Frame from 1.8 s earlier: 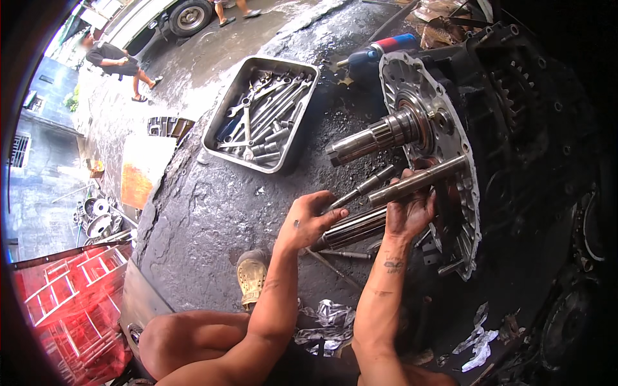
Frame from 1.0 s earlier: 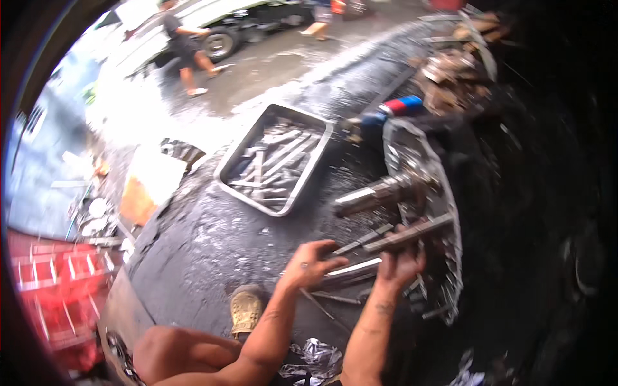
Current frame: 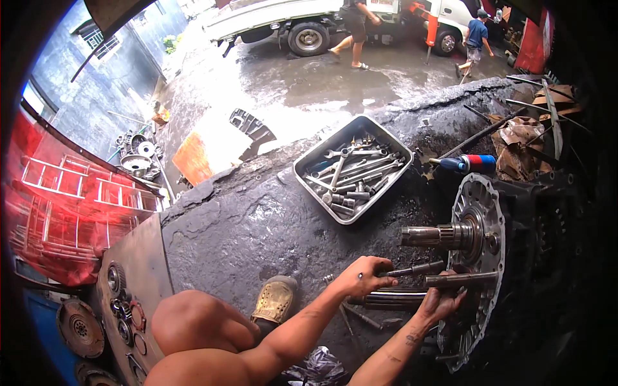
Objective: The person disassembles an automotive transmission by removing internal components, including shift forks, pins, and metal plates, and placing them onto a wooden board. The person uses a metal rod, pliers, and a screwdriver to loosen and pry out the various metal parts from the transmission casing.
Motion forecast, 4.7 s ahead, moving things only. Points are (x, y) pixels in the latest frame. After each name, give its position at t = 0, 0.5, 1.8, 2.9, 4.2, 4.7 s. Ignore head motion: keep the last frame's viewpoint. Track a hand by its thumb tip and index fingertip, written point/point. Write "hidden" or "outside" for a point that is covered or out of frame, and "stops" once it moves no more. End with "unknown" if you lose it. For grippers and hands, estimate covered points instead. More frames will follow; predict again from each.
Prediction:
dark steel rod with thick end: (412, 270) (410, 269) (409, 270) (290, 198) hidden hidden
left hand: (396, 284)/(390, 272) (395, 283)/(387, 270) (395, 282)/(387, 271) (298, 214)/(305, 221) (374, 281)/(384, 276) (440, 276)/(442, 262)
right hand: (466, 291)/(468, 275) (468, 291)/(470, 274) (468, 287)/(470, 274) (364, 236)/(363, 235) (360, 359)/(370, 347) (398, 330)/(401, 327)

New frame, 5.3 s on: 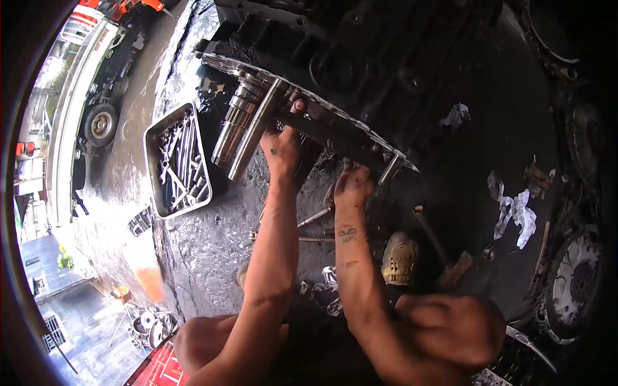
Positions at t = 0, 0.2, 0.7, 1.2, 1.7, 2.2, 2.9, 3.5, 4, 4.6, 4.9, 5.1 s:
small steel collar ring: hidden hidden hidden hidden hidden hidden hidden hidden hidden (312, 167) (295, 200) (275, 237)
left hand: (298, 104)/(287, 97) (297, 104)/(284, 100) (297, 105)/(286, 98) (298, 103)/(285, 96) (299, 105)/(287, 98) (291, 107)/(277, 98) (270, 110)/(285, 114) (272, 105)/(292, 112) (291, 133)/(291, 133) (300, 147)/(303, 144) (288, 195)/(290, 188) (280, 233)/(285, 229)
right hand: (363, 151)/(367, 145) (362, 147)/(365, 141) (359, 151)/(366, 145) (387, 155)/(375, 154) (388, 158)/(377, 155) (382, 160)/(371, 157) (366, 164)/(361, 151) (364, 147)/(350, 129) (355, 155)/(344, 141) (327, 164)/(326, 154) (306, 204)/(306, 186) (284, 241)/(284, 221)

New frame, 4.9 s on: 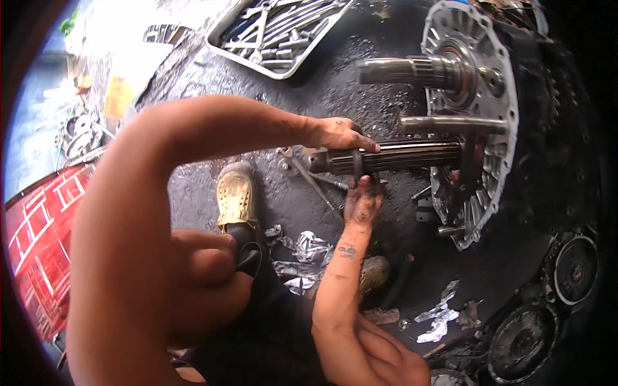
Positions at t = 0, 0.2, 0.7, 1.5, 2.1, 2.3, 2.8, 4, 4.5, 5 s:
small steel collar ring: (357, 164) (303, 172) (235, 172) (209, 301) (117, 250) (117, 250) (117, 250) hidden hidden hidden
left hand: (365, 158)/(359, 149) (320, 177)/(314, 172) (221, 181)/(232, 176) (209, 301)/(207, 305) (152, 268)/(162, 273) (173, 254)/(174, 256) (131, 232)/(129, 238) (242, 99)/(252, 90) (413, 117)/(415, 98) (427, 107)/(438, 93)
right hand: (364, 178)/(369, 161) (310, 184)/(320, 165) (252, 187)/(256, 169) (316, 169)/(308, 142) (318, 172)/(310, 145) (318, 171)/(310, 145) (345, 167)/(337, 146) (289, 178)/(293, 170) (416, 171)/(427, 182) (420, 171)/(429, 175)

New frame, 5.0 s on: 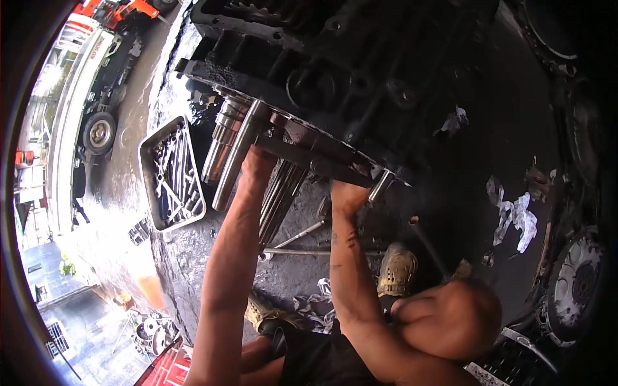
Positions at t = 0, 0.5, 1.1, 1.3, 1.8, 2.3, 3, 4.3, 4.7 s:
blue-handled screwdriver: (136, 233) (136, 233) (136, 233) (136, 233) (149, 220) (158, 212) (353, 269) (407, 197) (409, 185)
left hand: (283, 127)/(274, 110) (281, 132)/(269, 111) (247, 207)/(244, 197) (226, 229)/(222, 227) (173, 198)/(176, 203) (180, 218)/(181, 218) (363, 274)/(367, 261) (353, 183)/(349, 175) (352, 180)/(349, 177)
right hand: (346, 160)/(355, 154) (342, 164)/(358, 158) (298, 248)/(297, 239) (314, 251)/(311, 242) (316, 269)/(313, 253) (330, 283)/(326, 268) (354, 281)/(351, 248) (424, 215)/(430, 204) (439, 184)/(449, 183)

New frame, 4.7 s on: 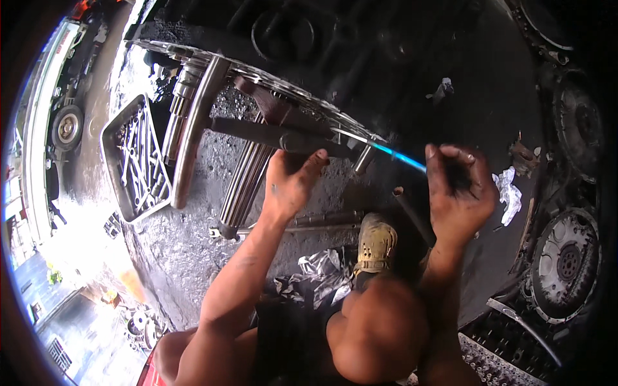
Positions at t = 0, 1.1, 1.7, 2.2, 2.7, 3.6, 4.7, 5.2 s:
shiny steel shift rail: (196, 130) (196, 130) (196, 130) (190, 240) (209, 222) (180, 250) (176, 302) (134, 314)
red-brown ring plate with pivot lever: (275, 121) (283, 141) (285, 136) (260, 150) (266, 147) (268, 172) (163, 226) (75, 243)
blue-handled screwdriver: (406, 160) (376, 225) (355, 222) (338, 219) (338, 219) hidden hidden hidden
left hand: (325, 153)/(321, 149) (340, 158)/(318, 147) (339, 182)/(320, 150) (213, 244)/(215, 230) (228, 207)/(227, 204) (207, 239)/(206, 218) (176, 274)/(193, 256) (108, 333)/(106, 281)
right hand: (427, 157)/(439, 156) (394, 213)/(396, 208) (324, 184)/(299, 162) (298, 141)/(287, 127) (309, 165)/(317, 144) (288, 190)/(298, 199) (173, 265)/(185, 271) (117, 286)/(121, 288)

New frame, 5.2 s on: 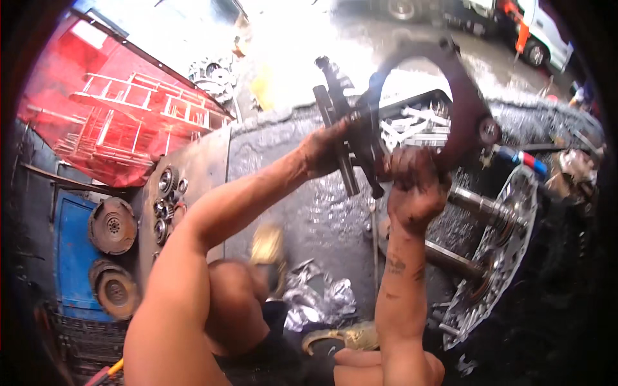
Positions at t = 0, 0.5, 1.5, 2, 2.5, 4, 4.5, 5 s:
shiny steel shift rail: (336, 140) (249, 201) (199, 293) (180, 294) (176, 285) (169, 259) (176, 252) hidden
red-brown ring plate with pivot lever: (425, 108) (262, 166) (160, 251) (152, 257) (140, 256) (140, 256) hidden hidden
left hand: (343, 117)/(379, 123) (262, 178)/(274, 182) (211, 288)/(221, 294) (189, 291)/(197, 296) (193, 290)/(188, 294) (184, 276)/(179, 273) (178, 267)/(174, 262) (177, 255)/(174, 250)
right hand: (409, 167)/(405, 168) (293, 174)/(294, 199) (223, 266)/(228, 260) (196, 275)/(200, 268) (246, 247)/(247, 244) (276, 252)/(277, 247) (289, 269)/(290, 262) (325, 289)/(328, 281)

